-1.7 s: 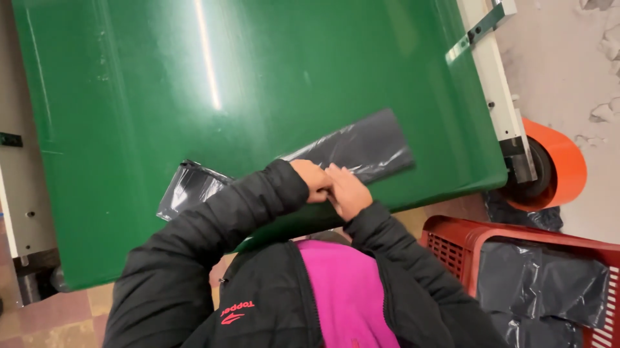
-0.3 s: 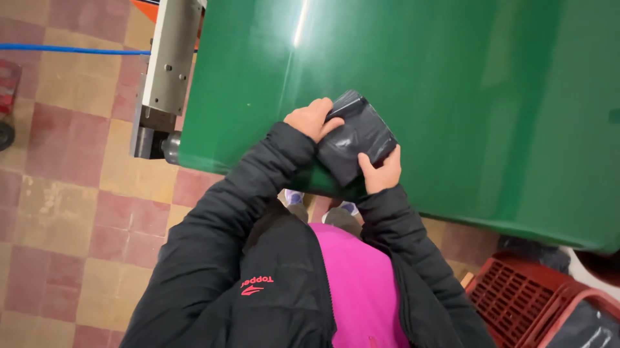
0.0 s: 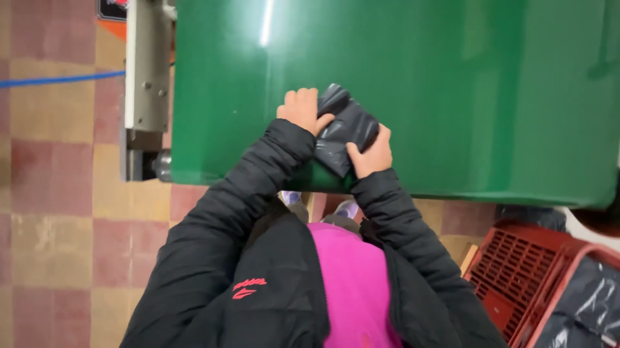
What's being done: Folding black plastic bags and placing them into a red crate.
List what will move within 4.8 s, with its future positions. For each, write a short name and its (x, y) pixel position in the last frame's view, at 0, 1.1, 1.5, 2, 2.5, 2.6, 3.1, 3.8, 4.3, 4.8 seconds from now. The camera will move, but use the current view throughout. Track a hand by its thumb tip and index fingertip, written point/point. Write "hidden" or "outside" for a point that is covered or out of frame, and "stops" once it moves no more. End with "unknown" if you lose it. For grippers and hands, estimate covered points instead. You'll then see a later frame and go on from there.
black plastic bag: (343, 129) (550, 216) (571, 200) (542, 207) (554, 205) hidden hidden hidden hidden hidden
black plastic bag: (334, 150) (543, 219) hidden hidden hidden hidden hidden hidden hidden hidden
black plastic bag: hidden hidden hidden hidden (99, 4) (99, 4) (99, 4) (150, 203) (155, 148) (147, 146)
left hand: (333, 117)/(314, 93) (521, 170)/(535, 157) (499, 166)/(506, 155) (450, 180)/(450, 173) (402, 182)/(395, 170) (380, 190)/(369, 175) (244, 249)/(207, 225) (157, 256)/(153, 247) (111, 189)/(111, 198) (110, 179)/(93, 178)
right hand: (349, 143)/(378, 121) (574, 230)/(590, 228) (576, 200)/(596, 194) (518, 193)/(536, 188) outside outside (275, 220)/(249, 187) (267, 180)/(259, 174) (154, 70)/(154, 64) (154, 88)/(143, 67)

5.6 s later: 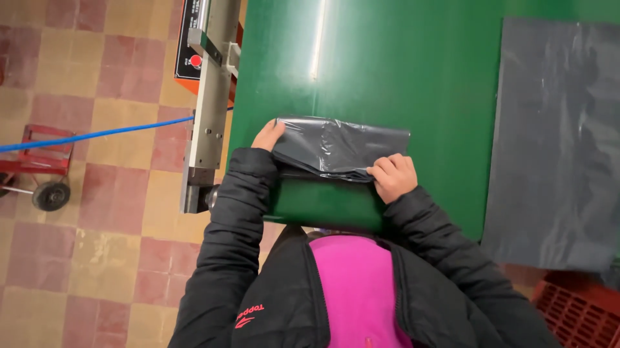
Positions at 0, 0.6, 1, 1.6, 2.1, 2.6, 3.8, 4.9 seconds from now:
black plastic bag: (339, 150) (358, 161) (371, 160) (369, 154) stops
black plastic bag: (554, 145) (554, 145) (554, 145) (554, 145) (534, 162) (484, 132) (509, 156) (526, 182)
left hand: (277, 122)/(280, 118) (314, 194)/(314, 189) (350, 151)/(339, 149) (464, 244)/(506, 226) (547, 230)/(549, 226) (491, 69)/(482, 68) (501, 146)/(480, 115) (546, 161)/(533, 152)
right hand: (372, 170)/(373, 171) (331, 202)/(325, 184) (381, 175)/(376, 170) (452, 253)/(453, 240) (588, 267)/outside (595, 102)/(613, 91) (592, 193)/(596, 186) (554, 203)/(545, 192)

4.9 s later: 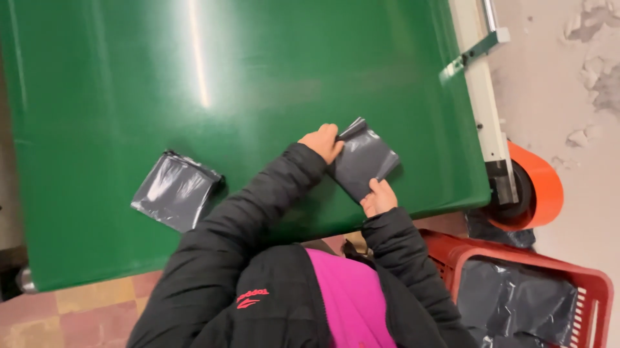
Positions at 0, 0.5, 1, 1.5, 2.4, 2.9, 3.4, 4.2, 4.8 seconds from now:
black plastic bag: (177, 190) (177, 190) (195, 195) (227, 233) outside hidden hidden hidden hidden
black plastic bag: (364, 159) (270, 168) (220, 177) (232, 207) outside hidden hidden hidden hidden
black plastic bag: hidden hidden hidden hidden hidden hidden outside outside (85, 179)
left hand: (346, 144)/(336, 139) (212, 184)/(200, 177) (175, 177)/(156, 165) (214, 222)/(217, 205) (403, 298)/(413, 295) (329, 252)/(314, 254) (187, 265)/(172, 252) (168, 269)/(142, 236) (91, 232)/(92, 222)
right hand: (373, 178)/(366, 169) (266, 188)/(272, 168) (208, 199)/(222, 179) (230, 248)/(261, 210) outside outside (216, 251)/(214, 226) (201, 262)/(186, 227) (200, 218)/(197, 210)

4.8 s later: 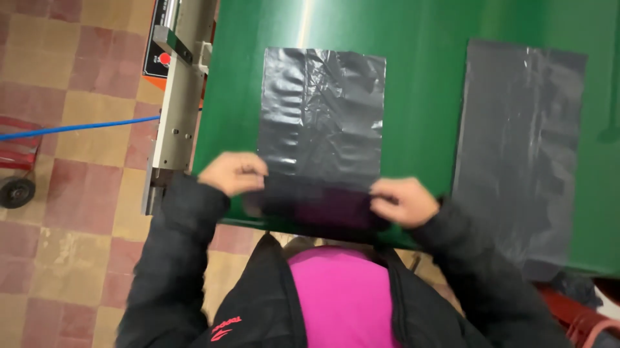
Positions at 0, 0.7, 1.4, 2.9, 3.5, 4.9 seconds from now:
black plastic bag: (320, 140) (322, 107) (319, 122) (333, 167) (347, 168) (346, 160)
black plastic bag: (518, 155) (518, 155) (518, 155) (518, 155) (518, 155) (551, 163)
left hand: (261, 183)/(263, 175) (266, 95)/(256, 98) (265, 92)/(291, 97) (299, 146)/(301, 174) (337, 156)/(323, 144) (488, 112)/(479, 110)
right hand: (375, 205)/(373, 197) (362, 62)/(365, 48) (356, 98)/(355, 95) (319, 204)/(313, 193) (378, 243)/(364, 238) (566, 160)/(573, 145)

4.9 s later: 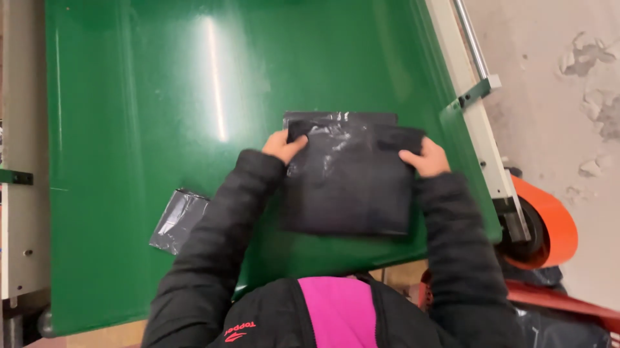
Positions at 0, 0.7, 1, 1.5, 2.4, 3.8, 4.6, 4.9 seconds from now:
black plastic bag: (178, 221) (178, 221) (178, 221) (178, 221) (178, 221) (200, 240) outside outside
black plastic bag: (349, 174) (344, 173) (337, 186) (340, 201) (373, 207) (222, 224) outside outside
left hand: (305, 139)/(305, 137) (335, 163)/(328, 143) (268, 150)/(311, 156) (295, 242)/(294, 216) (353, 195)/(341, 190) (199, 216)/(189, 203) outside outside/(404, 346)
right hand: (402, 154)/(405, 138) (375, 133)/(380, 121) (381, 161)/(380, 158) (377, 228)/(373, 224) (384, 224)/(377, 215) (201, 245)/(220, 204) outside outside

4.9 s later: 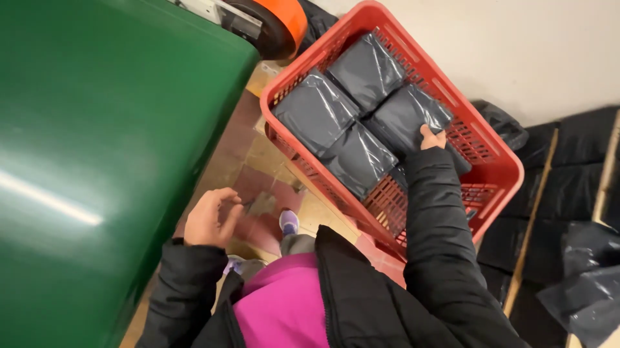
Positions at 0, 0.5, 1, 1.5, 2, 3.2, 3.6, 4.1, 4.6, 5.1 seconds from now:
black plastic bag: hidden outside outside outside outside outside outside outside outside (25, 332)
left hand: (239, 207)/(234, 194) (184, 247)/(187, 253) outside outside outside outside outside outside outside outside/(25, 346)
right hand: (424, 123)/(433, 116) (355, 92)/(372, 66) (111, 346)/(44, 347) (141, 328)/(131, 332) outside outside outside outside outside (66, 314)/(60, 314)

